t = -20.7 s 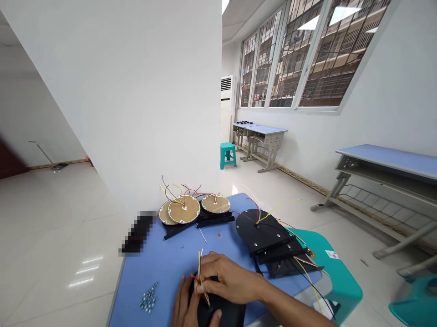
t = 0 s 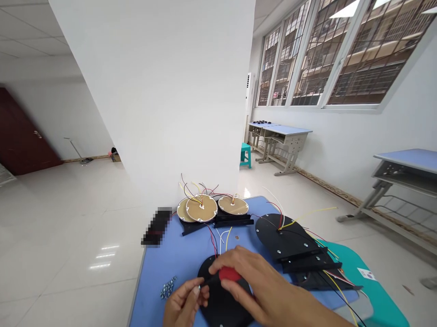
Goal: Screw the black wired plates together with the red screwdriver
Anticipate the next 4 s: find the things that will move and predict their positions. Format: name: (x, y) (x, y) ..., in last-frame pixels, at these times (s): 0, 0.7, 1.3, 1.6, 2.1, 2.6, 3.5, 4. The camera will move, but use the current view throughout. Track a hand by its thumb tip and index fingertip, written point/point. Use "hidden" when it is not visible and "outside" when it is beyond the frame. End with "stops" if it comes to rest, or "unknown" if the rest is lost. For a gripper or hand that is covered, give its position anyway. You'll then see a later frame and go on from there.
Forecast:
black plate with wires: (224, 295) (224, 288) stops
red screwdriver: (224, 275) (207, 238) (208, 239) (209, 239) hidden hidden hidden (203, 244)
small silver screw: (199, 288) (210, 256) hidden hidden hidden hidden hidden hidden
left hand: (197, 285)/(202, 279) (208, 258)/(214, 256) (209, 260)/(211, 254) (212, 264)/(211, 252) (212, 264)/(211, 255) stops
right hand: (225, 281)/(214, 274) (205, 238)/(199, 233) (206, 242)/(201, 236) (203, 240)/(201, 228) (196, 245)/(202, 238) (200, 246)/(201, 239) (197, 250)/(200, 238) (204, 248)/(200, 244)

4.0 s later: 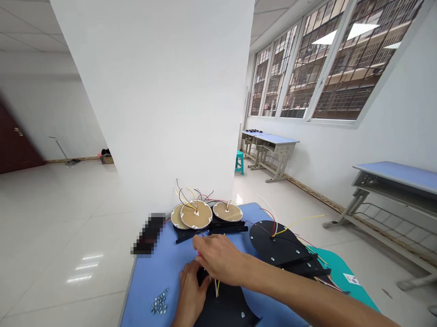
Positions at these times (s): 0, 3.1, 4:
black plate with wires: (220, 299) (215, 311) (215, 317)
red screwdriver: (199, 253) (210, 303) (183, 289)
right hand: (199, 257)/(196, 252) (212, 307)/(199, 306) (183, 295)/(175, 286)

